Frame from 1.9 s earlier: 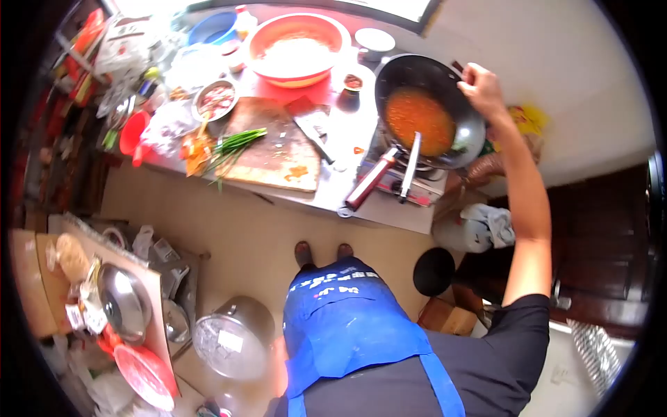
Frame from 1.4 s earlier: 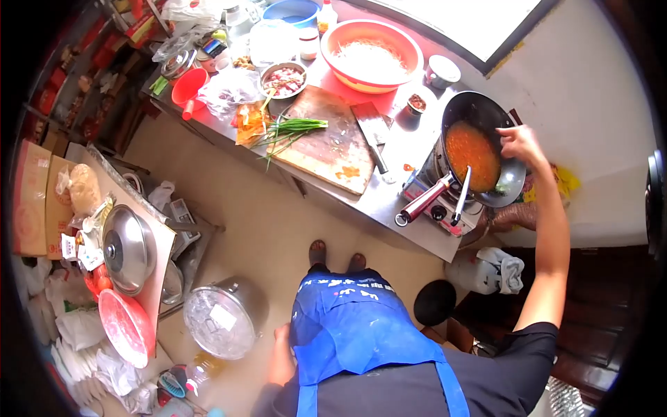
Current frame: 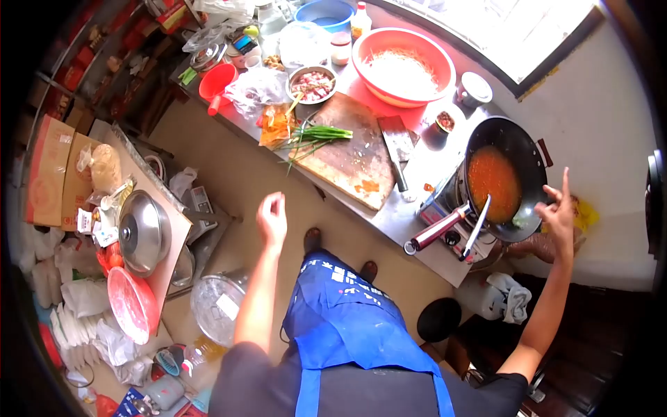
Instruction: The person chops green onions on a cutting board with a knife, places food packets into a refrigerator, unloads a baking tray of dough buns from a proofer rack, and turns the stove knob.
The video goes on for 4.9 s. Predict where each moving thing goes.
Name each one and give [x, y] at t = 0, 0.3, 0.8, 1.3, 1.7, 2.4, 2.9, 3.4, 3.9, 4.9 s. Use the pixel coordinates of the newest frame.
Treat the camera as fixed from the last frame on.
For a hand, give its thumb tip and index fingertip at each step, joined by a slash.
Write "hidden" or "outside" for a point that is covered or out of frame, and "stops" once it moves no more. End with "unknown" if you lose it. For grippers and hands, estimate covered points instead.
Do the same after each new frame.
cleaver: [396, 146] [396, 146] [396, 146] [398, 142] [397, 143] [388, 159] [394, 173] [384, 163] [374, 153] [373, 158]
bunch of green onions: [319, 136] [319, 136] [319, 136] [319, 136] [319, 136] [319, 136] [336, 136] [344, 146] [328, 151] [321, 152]
left hand: [282, 199]/[280, 198] [306, 84]/[303, 81] [309, 83]/[309, 78] [310, 79]/[309, 76] [315, 83]/[314, 80] [328, 76]/[330, 68] [328, 132]/[330, 130] [342, 144]/[348, 135] [350, 152]/[357, 143] [350, 151]/[356, 145]
right hand: [542, 204]/[552, 181] [571, 210]/[569, 198] [356, 174]/[355, 171] [393, 170]/[398, 159] [400, 164]/[402, 161] [380, 183]/[390, 181] [379, 185]/[385, 188] [370, 178]/[376, 181] [369, 173]/[371, 176] [367, 177]/[370, 182]

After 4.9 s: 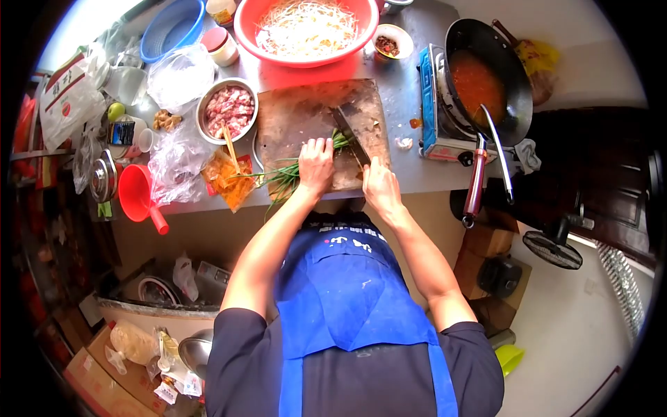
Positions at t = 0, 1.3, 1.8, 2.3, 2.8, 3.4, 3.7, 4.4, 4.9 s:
cleaver: [350, 136] [338, 138] [340, 138] [341, 143] [338, 150] [329, 139] [337, 150] [331, 142] [331, 149]
bunch of green onions: [296, 170] [291, 174] [291, 175] [290, 176] [331, 141] stops
left hand: [329, 152]/[330, 141] [325, 158]/[326, 145] [321, 161]/[325, 148] [325, 156]/[324, 152] [321, 163]/[325, 148] [320, 162]/[323, 151] [320, 162]/[323, 151] [318, 167]/[320, 154] [314, 167]/[318, 153]
right hand: [370, 169]/[375, 170] [358, 168]/[362, 169] [362, 169]/[368, 170] [362, 175]/[367, 175] [365, 181]/[369, 182] [354, 168]/[357, 168] [363, 179]/[366, 178] [355, 175]/[359, 174] [356, 180]/[360, 179]

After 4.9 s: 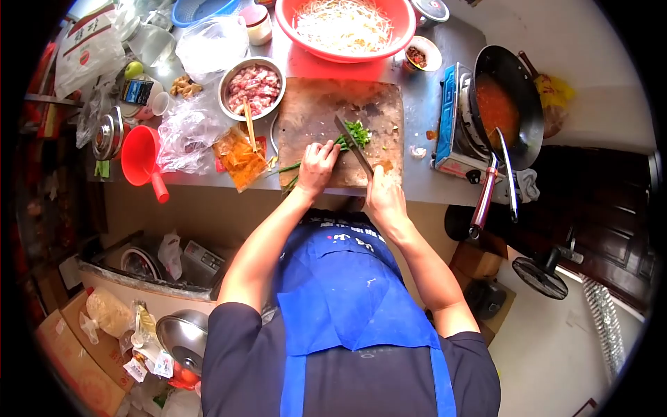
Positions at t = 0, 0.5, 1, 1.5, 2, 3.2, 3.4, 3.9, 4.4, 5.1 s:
cleaver: [353, 144] [349, 148] [347, 145] [341, 139] [345, 133] [342, 137] [348, 149] [342, 144] [340, 140] [337, 143]
left hand: [332, 159]/[338, 146] [332, 158]/[335, 146] [331, 157]/[335, 145] [329, 161]/[334, 150] [329, 161]/[334, 148] [329, 161]/[334, 149] [327, 160]/[333, 147] [327, 162]/[332, 149] [325, 163]/[330, 154] [325, 165]/[329, 156]
right hand: [373, 178]/[377, 177] [372, 182]/[375, 182] [369, 176]/[372, 177] [365, 169]/[366, 169] [366, 167]/[370, 167] [365, 169]/[366, 169] [373, 182]/[374, 181] [366, 177]/[367, 176] [362, 174]/[364, 174] [359, 175]/[364, 173]

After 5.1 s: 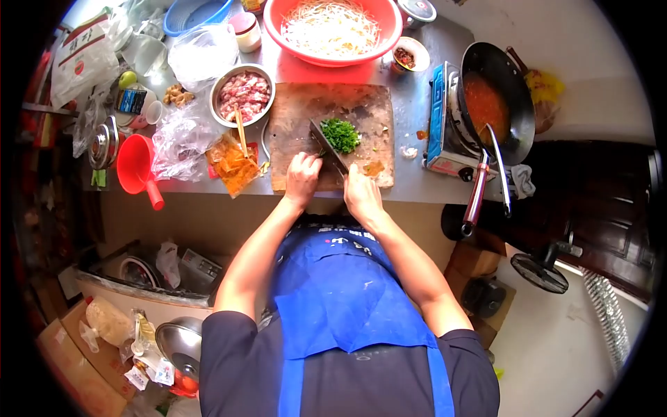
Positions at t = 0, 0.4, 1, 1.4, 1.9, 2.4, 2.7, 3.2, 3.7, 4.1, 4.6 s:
cleaver: [327, 146] [326, 146] [324, 159] [375, 135] [369, 118] stops
clear orange sauce packet: [232, 164] [232, 164] [232, 164] [232, 164] [232, 164] [212, 162] [180, 206] [213, 237] [230, 222] [239, 230] [359, 284]
red seasoning packet: hidden hidden hidden [252, 152] [252, 152] [252, 152] [252, 152] [222, 170] [212, 197] [223, 209] [355, 257]
left hand: [315, 168]/[320, 160] [313, 171]/[317, 164] [309, 182]/[314, 170] [255, 198]/[247, 191] [232, 194]/[232, 184] [192, 177]/[193, 173] [161, 223]/[161, 220] [201, 244]/[200, 245] [211, 225]/[214, 223] [222, 223]/[228, 219] [347, 272]/[348, 274]
right hand: [350, 177]/[354, 175] [348, 177]/[353, 176] [348, 187]/[352, 186] [385, 169]/[390, 161] [376, 149]/[382, 134] [306, 177]/[304, 172] [249, 176]/[244, 152] [240, 181]/[235, 166] [233, 206]/[227, 191] [257, 233]/[245, 221] [396, 282]/[397, 280]

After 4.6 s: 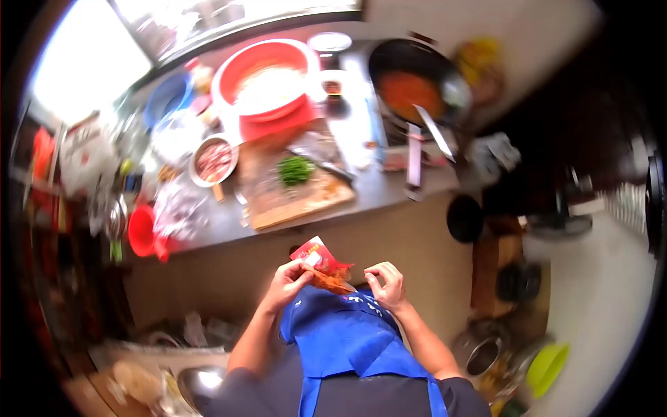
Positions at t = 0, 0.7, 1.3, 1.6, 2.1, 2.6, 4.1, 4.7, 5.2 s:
clear orange sauce packet: [330, 283] [508, 347] [495, 410] outside outside outside hidden hidden hidden
red seasoning packet: [319, 257] [517, 338] [498, 410] outside outside outside hidden hidden hidden
left hand: [314, 272]/[316, 274] [517, 338]/[514, 340] [504, 407]/[502, 407] outside outside outside unknown
right hand: [372, 274]/[373, 272] [499, 355]/[498, 353] outside outside outside outside outside outside unknown

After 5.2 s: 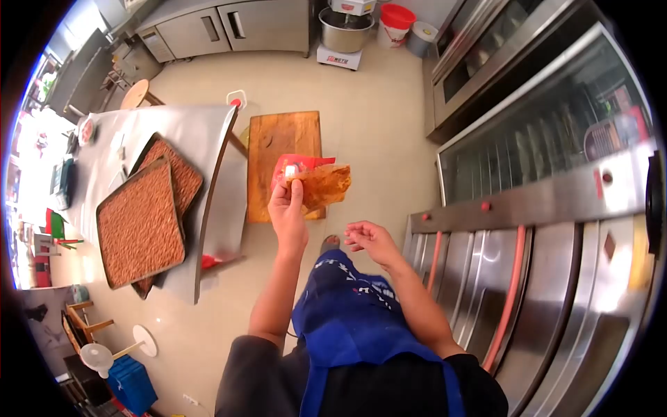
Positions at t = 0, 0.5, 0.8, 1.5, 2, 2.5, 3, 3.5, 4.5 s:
clear orange sauce packet: [324, 186] [351, 45] [321, 12] outside [166, 22] [145, 36] [136, 51] [118, 59] [181, 37]
red seasoning packet: [298, 167] [336, 36] [304, 11] [217, 2] [157, 28] [137, 44] [129, 60] [111, 66] [159, 49]
stainless steel refrigerator door: [195, 33] [195, 33] [195, 33] [195, 33] [187, 35] [190, 37] [182, 42] [159, 52] [143, 60]
left hand: [296, 182]/[300, 178] [339, 43]/[341, 45] [311, 13]/[312, 14] outside/[222, 1] [160, 26]/[161, 26] [140, 40]/[141, 41] [132, 55]/[133, 56] [113, 64]/[113, 64] [160, 47]/[161, 49]
right hand: [355, 234]/[350, 228] [366, 45]/[365, 42] [330, 8]/[330, 7] outside [213, 25]/[212, 25] [213, 24]/[214, 25] [196, 42]/[199, 42] [142, 77]/[147, 75] [182, 34]/[183, 34]

